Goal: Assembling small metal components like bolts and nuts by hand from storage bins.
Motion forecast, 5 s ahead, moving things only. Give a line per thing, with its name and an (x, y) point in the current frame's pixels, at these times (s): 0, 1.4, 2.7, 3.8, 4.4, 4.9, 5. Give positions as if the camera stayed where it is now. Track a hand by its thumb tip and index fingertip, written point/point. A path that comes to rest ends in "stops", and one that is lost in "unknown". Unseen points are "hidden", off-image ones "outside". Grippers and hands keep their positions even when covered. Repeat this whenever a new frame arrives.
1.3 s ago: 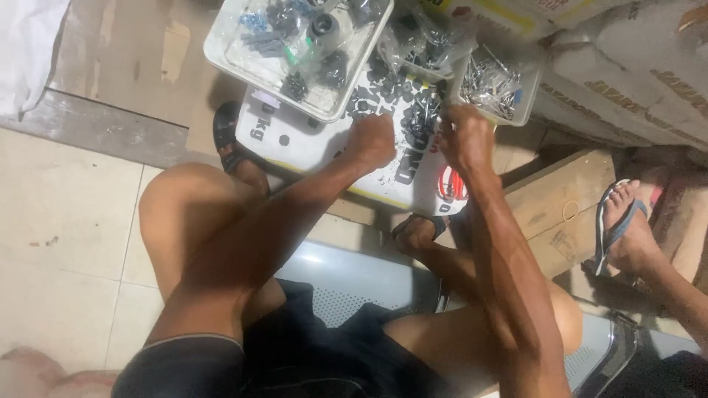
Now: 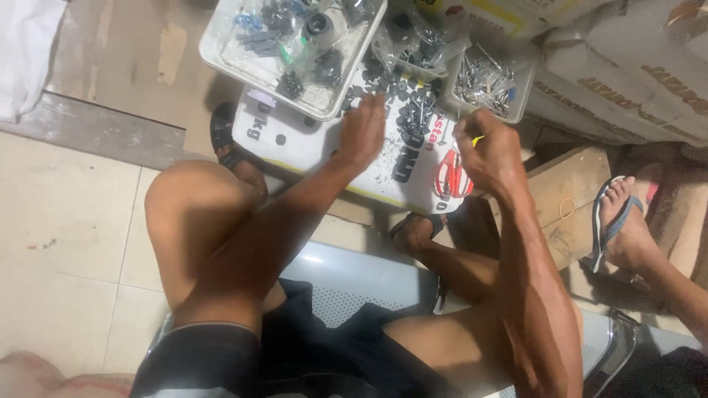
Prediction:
silver metal rivet: (458, 118) (464, 89) hidden hidden hidden hidden hidden
silver metal rivet: hidden hidden hidden (460, 113) (456, 100) (461, 97) (455, 96)
left hand: (375, 114)/(378, 105) (444, 92)/(450, 99) (384, 125)/(387, 120) (427, 93)/(426, 94) (446, 77)/(442, 73) (457, 89)/(458, 99) (440, 94)/(450, 101)
right hand: (459, 137)/(458, 132) (454, 101)/(462, 80) (449, 127)/(449, 147) (478, 122)/(464, 107) (468, 108)/(462, 94) (463, 96)/(479, 62) (458, 99)/(457, 96)

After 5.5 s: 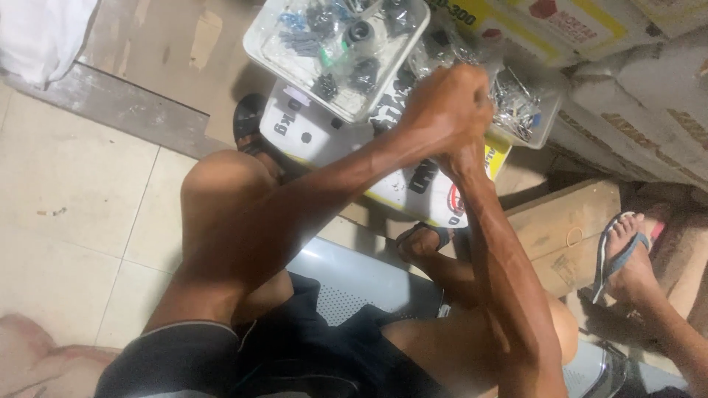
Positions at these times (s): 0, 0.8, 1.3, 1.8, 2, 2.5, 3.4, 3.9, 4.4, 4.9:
silver metal rivet: hidden hidden hidden hidden (505, 149) (526, 138) (520, 133) (517, 131) (494, 115) hidden
left hand: (482, 106)/(481, 116) (467, 117)/(465, 122) (474, 114)/(470, 123) (425, 171)/(423, 171) (421, 183)/(419, 174) (447, 156)/(445, 155) (493, 111)/(494, 102) (489, 112)/(496, 112) (481, 117)/(486, 114) (416, 139)/(416, 142)
right hand: (454, 135)/(450, 141) (459, 149)/(459, 161) (464, 147)/(465, 163) (487, 165)/(487, 160) (515, 164)/(513, 152) (538, 156)/(538, 139) (531, 143)/(530, 131) (526, 137)/(526, 125) (495, 121)/(506, 104) (445, 124)/(444, 118)

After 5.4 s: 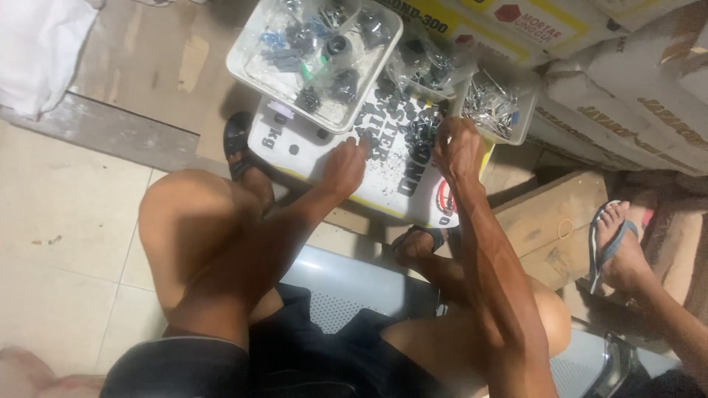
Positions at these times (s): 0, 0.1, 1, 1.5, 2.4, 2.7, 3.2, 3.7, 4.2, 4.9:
silver metal rivet: hidden hidden hidden (454, 151) (448, 118) (445, 108) hidden hidden hidden hidden
left hand: (357, 160)/(359, 147) (355, 157)/(357, 149) (388, 141)/(390, 136) (421, 118)/(427, 107) (441, 116)/(449, 121) (435, 103)/(446, 102) (392, 158)/(394, 162) (349, 189)/(346, 192) (385, 159)/(382, 157) (444, 145)/(452, 136)
right hand: (444, 136)/(440, 132) (446, 147)/(446, 134) (454, 144)/(457, 143) (464, 153)/(460, 150) (455, 122)/(450, 121) (449, 121)/(454, 102) (421, 144)/(421, 130) (445, 148)/(447, 132) (426, 162)/(429, 144) (473, 135)/(465, 123)

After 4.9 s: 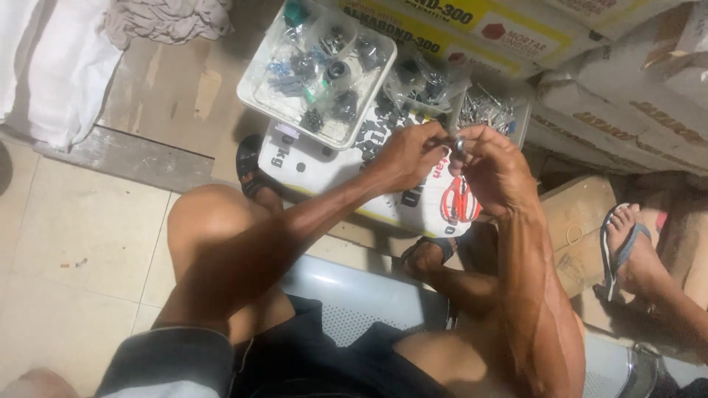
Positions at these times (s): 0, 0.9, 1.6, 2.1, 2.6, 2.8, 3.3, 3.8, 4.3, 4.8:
silver metal rivet: (457, 145) (438, 137) (438, 149) hidden hidden hidden hidden hidden hidden hidden
silver metal rivet: hidden hidden hidden hidden hidden hidden (440, 142) (463, 136) (442, 150) (445, 152)
left hand: (439, 158)/(446, 149) (426, 138)/(421, 152) (430, 140)/(428, 143) (387, 150)/(381, 148) (429, 116)/(439, 112) (422, 106)/(431, 102) (431, 142)/(437, 136) (440, 123)/(438, 145) (432, 142)/(434, 157) (427, 140)/(435, 148)
right hand: (465, 146)/(457, 135) (443, 138)/(442, 135) (435, 154)/(441, 144) (444, 175)/(438, 180) (433, 160)/(434, 159) (419, 160)/(424, 149) (448, 145)/(443, 139) (469, 141)/(466, 138) (442, 152)/(441, 154) (444, 151)/(447, 153)

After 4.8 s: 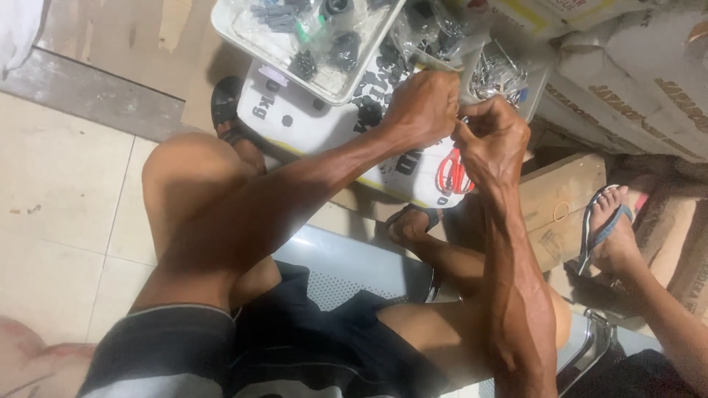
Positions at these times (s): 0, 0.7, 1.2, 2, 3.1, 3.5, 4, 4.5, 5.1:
silver metal rivet: hidden hidden hidden (492, 104) (451, 119) hidden hidden hidden hidden
left hand: (440, 102)/(448, 113) (409, 104)/(406, 102) (443, 92)/(444, 109) (474, 101)/(469, 114) (437, 109)/(437, 113) (405, 102)/(405, 95) (461, 77)/(462, 78) (448, 108)/(456, 107) (463, 113)/(465, 122)
right hand: (460, 117)/(465, 120) (453, 142)/(452, 137) (431, 130)/(431, 124) (509, 108)/(512, 102) (448, 124)/(453, 117) (450, 141)/(451, 133) (441, 133)/(445, 132) (458, 120)/(457, 105) (486, 120)/(484, 114)

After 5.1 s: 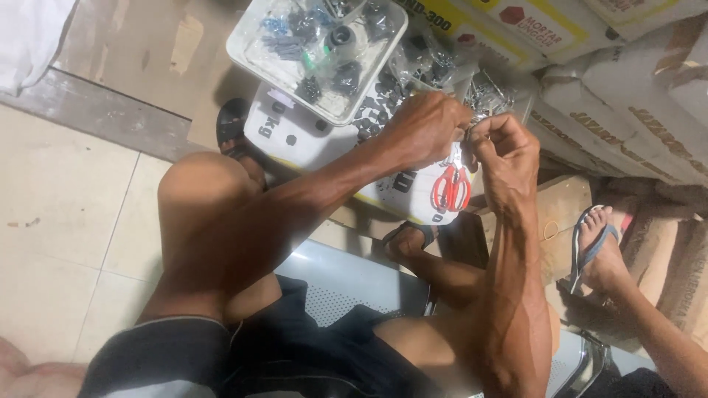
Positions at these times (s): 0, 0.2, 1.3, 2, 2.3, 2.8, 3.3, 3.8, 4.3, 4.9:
silver metal rivet: hidden hidden hidden hidden (467, 136) (474, 116) (481, 123) hidden hidden hidden
small black washer: hidden hidden hidden hidden (477, 144) (477, 120) hidden hidden hidden hidden
left hand: (453, 133)/(456, 141) (467, 116)/(458, 97) (425, 93)/(434, 105) (436, 101)/(440, 105) (446, 136)/(464, 133) (450, 116)/(455, 124) (474, 114)/(461, 100) (423, 100)/(428, 110) (446, 101)/(451, 122) (447, 103)/(446, 125)
right hand: (475, 139)/(473, 134) (473, 121)/(472, 123) (446, 145)/(440, 143) (418, 141)/(420, 132) (478, 148)/(477, 141) (480, 129)/(481, 120) (475, 122)/(479, 123) (456, 158)/(463, 155) (453, 152)/(451, 165) (439, 146)/(441, 157)

